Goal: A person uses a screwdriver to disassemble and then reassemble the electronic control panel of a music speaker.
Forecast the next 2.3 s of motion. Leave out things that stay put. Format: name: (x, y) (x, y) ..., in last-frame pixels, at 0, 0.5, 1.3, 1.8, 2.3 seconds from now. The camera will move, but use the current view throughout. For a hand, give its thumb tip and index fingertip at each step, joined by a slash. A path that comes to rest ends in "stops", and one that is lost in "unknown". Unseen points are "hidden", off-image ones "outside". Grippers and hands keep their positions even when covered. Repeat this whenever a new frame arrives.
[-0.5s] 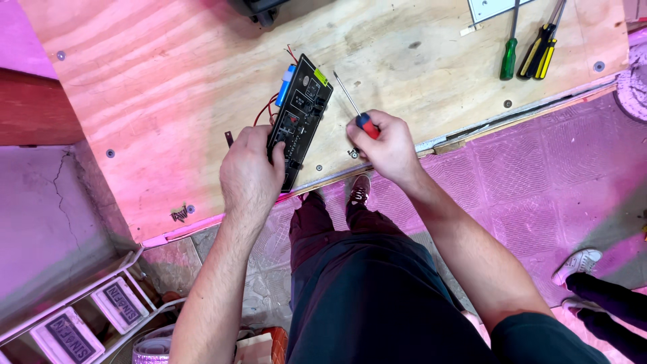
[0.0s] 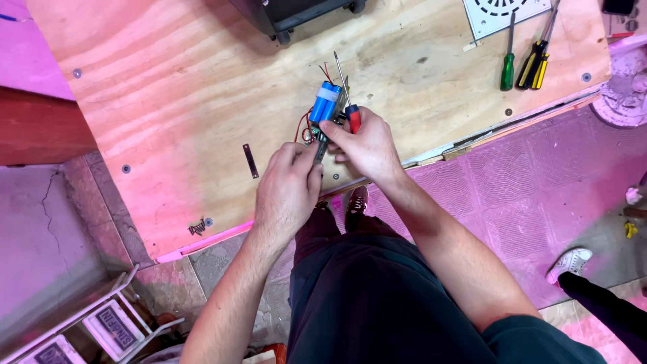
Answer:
black control panel with circuit board and blue battery: (325, 129) (329, 142) (329, 146) (335, 147) (337, 151)
red and blue handled screwdriver: (351, 106) (369, 108) (367, 113) (376, 114) (380, 116)
left hand: (315, 165)/(315, 145) (310, 148)/(315, 127) (322, 152)/(321, 133) (313, 151)/(320, 130) (309, 148)/(320, 129)
right hand: (317, 121)/(337, 134) (333, 124)/(357, 138) (336, 120)/(352, 136) (350, 126)/(365, 140) (355, 128)/(368, 142)

